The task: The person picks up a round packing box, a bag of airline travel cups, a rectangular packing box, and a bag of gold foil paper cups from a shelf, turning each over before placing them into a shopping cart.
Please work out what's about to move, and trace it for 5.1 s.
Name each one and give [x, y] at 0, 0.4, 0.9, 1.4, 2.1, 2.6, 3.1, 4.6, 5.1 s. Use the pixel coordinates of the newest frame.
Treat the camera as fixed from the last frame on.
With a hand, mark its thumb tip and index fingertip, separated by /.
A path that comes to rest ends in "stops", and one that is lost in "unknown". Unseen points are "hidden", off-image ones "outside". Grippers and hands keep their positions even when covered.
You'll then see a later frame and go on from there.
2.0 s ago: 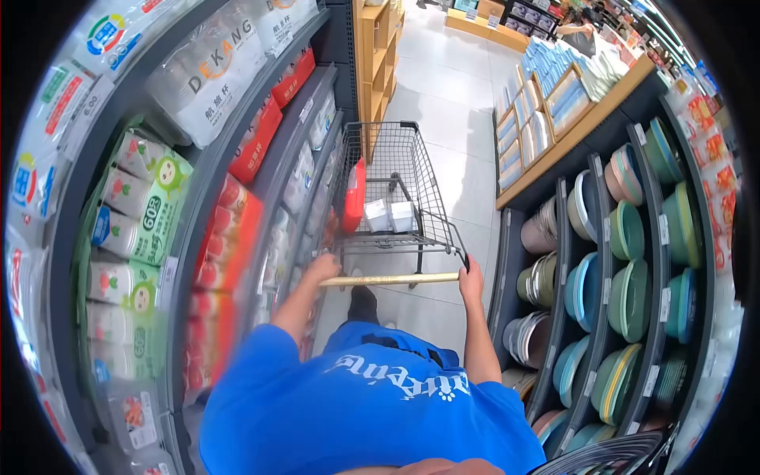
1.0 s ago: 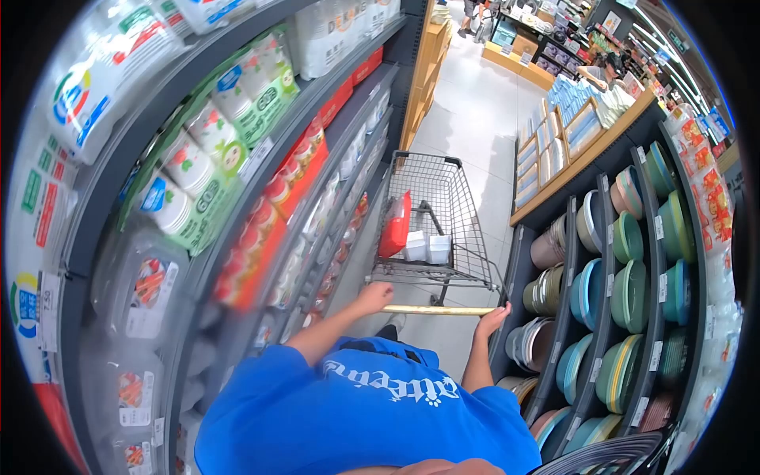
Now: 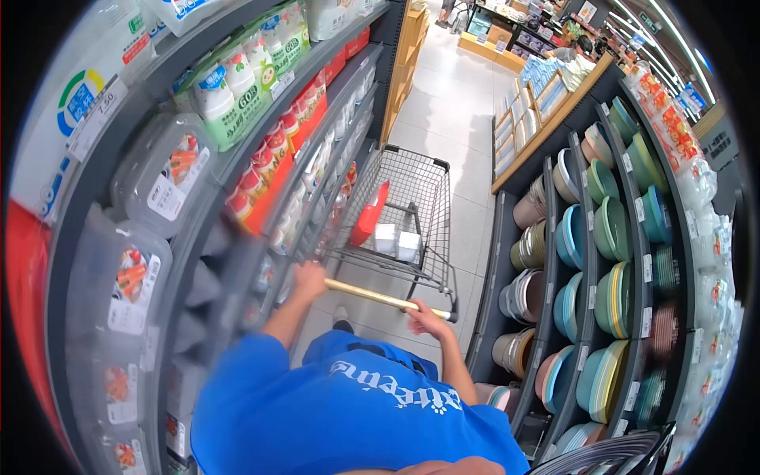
wire shopping cart: [401, 220] [397, 249] [377, 276] [332, 278] [311, 276] [330, 270] stops
round clear packing box: hidden hidden hidden hidden hidden hidden [225, 299] [334, 366] [337, 363]
left hand: [322, 283]/[321, 277] [321, 316]/[313, 300] [313, 357]/[307, 343] [307, 360]/[302, 344] [201, 306]/[220, 297] [198, 302]/[207, 294] [222, 328]/[215, 310] [278, 423]/[290, 364] [279, 420]/[292, 362]
right hand: [407, 310]/[408, 304] [393, 343]/[382, 329] [386, 374]/[371, 360] [374, 366]/[359, 359] [375, 357]/[364, 348] [376, 357]/[365, 349] [376, 358]/[365, 349] [384, 344]/[366, 315] [384, 344]/[367, 317]

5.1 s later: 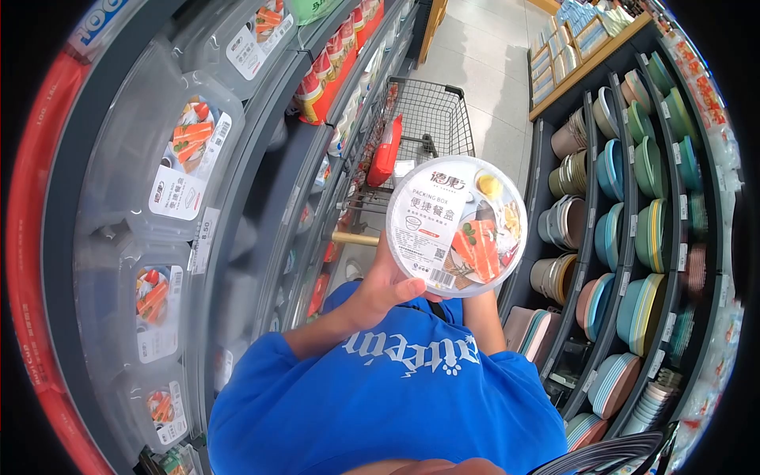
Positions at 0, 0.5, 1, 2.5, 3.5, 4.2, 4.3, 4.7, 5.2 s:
wire shopping cart: [422, 142] [422, 142] [422, 142] [422, 142] [427, 117] [443, 113] [445, 110] [464, 86] [458, 58]
round clear packing box: [456, 226] [433, 220] [395, 216] [396, 240] [436, 149] [448, 69] stops
left hand: [422, 283]/[416, 218] [382, 230]/[411, 218] [355, 220]/[400, 225] [360, 227]/[382, 235] [353, 216]/[352, 218] [359, 205]/[358, 208] [361, 198]/[360, 202] [396, 150]/[390, 158] outside
right hand: [495, 211]/[464, 192] [513, 214]/[474, 175] [442, 239]/[444, 237] [443, 244]/[412, 237] [436, 148]/[456, 149] [481, 166]/[488, 158] [489, 191]/[499, 179] [467, 204]/[474, 187] [467, 155]/[463, 152]

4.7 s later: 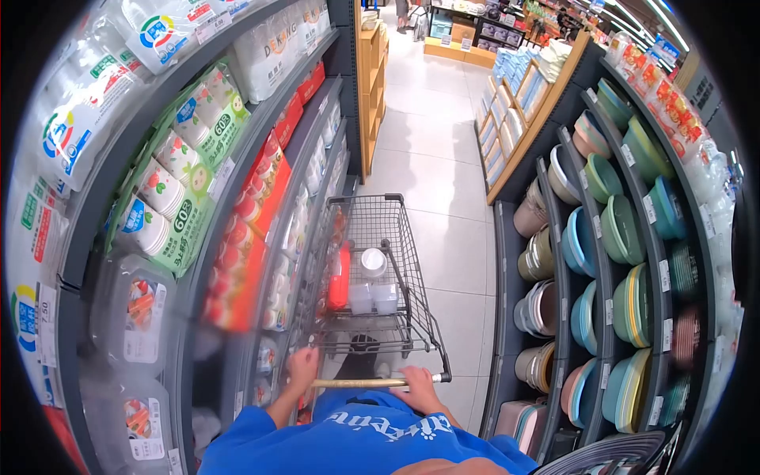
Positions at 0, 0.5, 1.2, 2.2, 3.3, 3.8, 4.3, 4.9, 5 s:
wire shopping cart: [370, 273] [363, 223] [360, 175] [393, 129] [361, 118] [359, 119] [367, 111] stops
white DEKANG bag of airline travel cups: [267, 53] [267, 53] [267, 53] [267, 53] [270, 56] [278, 52] [378, 75] [394, 92] [396, 85]
left hand: [317, 352]/[313, 359] [221, 436]/[193, 429] [168, 237]/[128, 229] [392, 62]/[388, 63] [271, 56]/[237, 54] [286, 62]/[260, 58] [331, 68]/[314, 53] [345, 92]/[346, 91] [341, 92]/[345, 94]
right hand: [398, 389]/[403, 371] [395, 333]/[392, 329] [402, 274]/[394, 273] [413, 219]/[404, 219] [393, 187]/[386, 176] [391, 191]/[387, 180] [412, 120]/[416, 113] [432, 96]/[433, 102] [435, 91]/[435, 95]

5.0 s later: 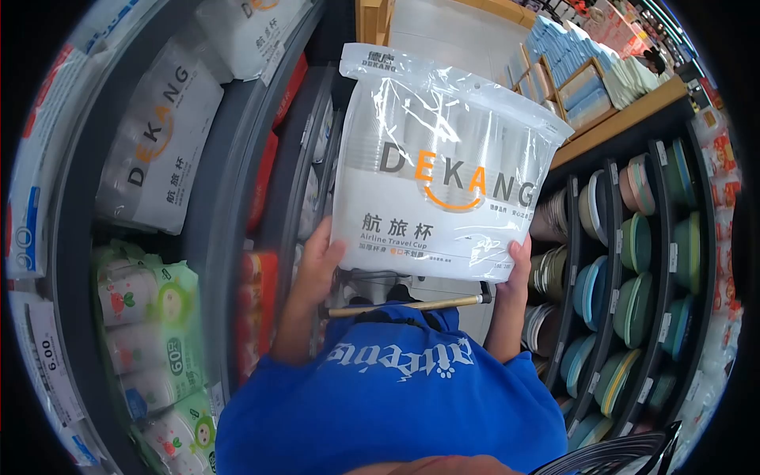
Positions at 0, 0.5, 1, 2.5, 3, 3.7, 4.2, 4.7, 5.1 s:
wire shopping cart: [393, 280] [393, 280] [393, 280] [393, 280] [393, 280] [393, 280] [393, 280] [393, 280] [400, 189]
white DEKANG bag of airline travel cups: [439, 170] [449, 167] [445, 168] [414, 191] [376, 162] [409, 170] [408, 171] [459, 167] [456, 195]
left hand: [343, 239]/[348, 217] [326, 230]/[337, 223] [327, 229]/[333, 231] [369, 246]/[340, 232] [354, 244]/[381, 220] [332, 243]/[344, 218] [335, 244]/[347, 218] [357, 242]/[366, 241] [345, 292]/[341, 290]
right hand: [514, 242]/[504, 209] [517, 245]/[511, 212] [516, 246]/[506, 213] [444, 300]/[444, 237] [434, 274]/[450, 219] [470, 263]/[469, 225] [470, 261]/[468, 225] [475, 229]/[497, 208] [460, 216]/[479, 205]

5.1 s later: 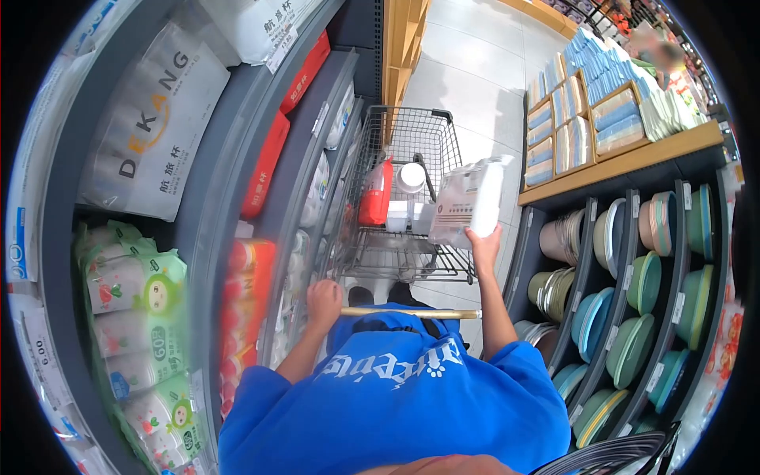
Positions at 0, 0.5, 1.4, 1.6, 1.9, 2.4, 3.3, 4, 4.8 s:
wire shopping cart: [407, 196] [418, 193] [418, 216] [406, 225] [395, 243] [401, 289] [393, 385] [354, 418] [347, 451]
white DEKANG bag of airline travel cups: [469, 204] [441, 168] [365, 331] stops
left hand: [339, 290]/[336, 288] [339, 289]/[337, 289] [350, 287]/[345, 286] [349, 299]/[344, 295] [341, 323]/[334, 315] [338, 350]/[332, 338] [326, 416]/[325, 411] [304, 442]/[304, 438] [306, 469]/[303, 463]
right hand: [468, 230]/[491, 220] [447, 196]/[467, 183] [454, 292]/[460, 284] [451, 297]/[456, 292] [432, 321]/[436, 318] [417, 359]/[429, 348] [426, 428]/[434, 424] [388, 460]/[399, 457] outside/[389, 471]

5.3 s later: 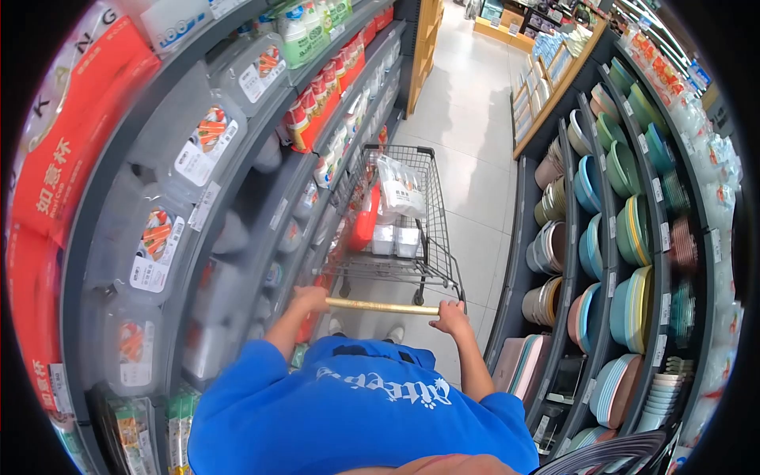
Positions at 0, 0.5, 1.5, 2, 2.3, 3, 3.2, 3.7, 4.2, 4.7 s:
wire shopping cart: [395, 220] [370, 235] [234, 299] stops
rectangular clear packing box: [199, 140] [199, 140] [199, 140] [177, 234] [174, 233] [194, 217] [223, 221] [305, 226] [314, 229] [313, 233]
left hand: [327, 312]/[325, 302] [318, 330]/[316, 309] [163, 301]/[133, 288] [116, 301]/[92, 286] [124, 301]/[96, 288] [172, 304]/[127, 293] [185, 295]/[150, 267] [226, 315]/[235, 262] [211, 279]/[235, 245] [212, 283]/[237, 248]
right hand: [431, 325]/[443, 310] [430, 346]/[430, 335] [206, 216]/[211, 163] [125, 220]/[117, 179] [119, 225]/[119, 178] [158, 202]/[171, 178] [186, 201]/[195, 179] [303, 241]/[344, 200] [337, 270]/[355, 223] [341, 268]/[352, 227]

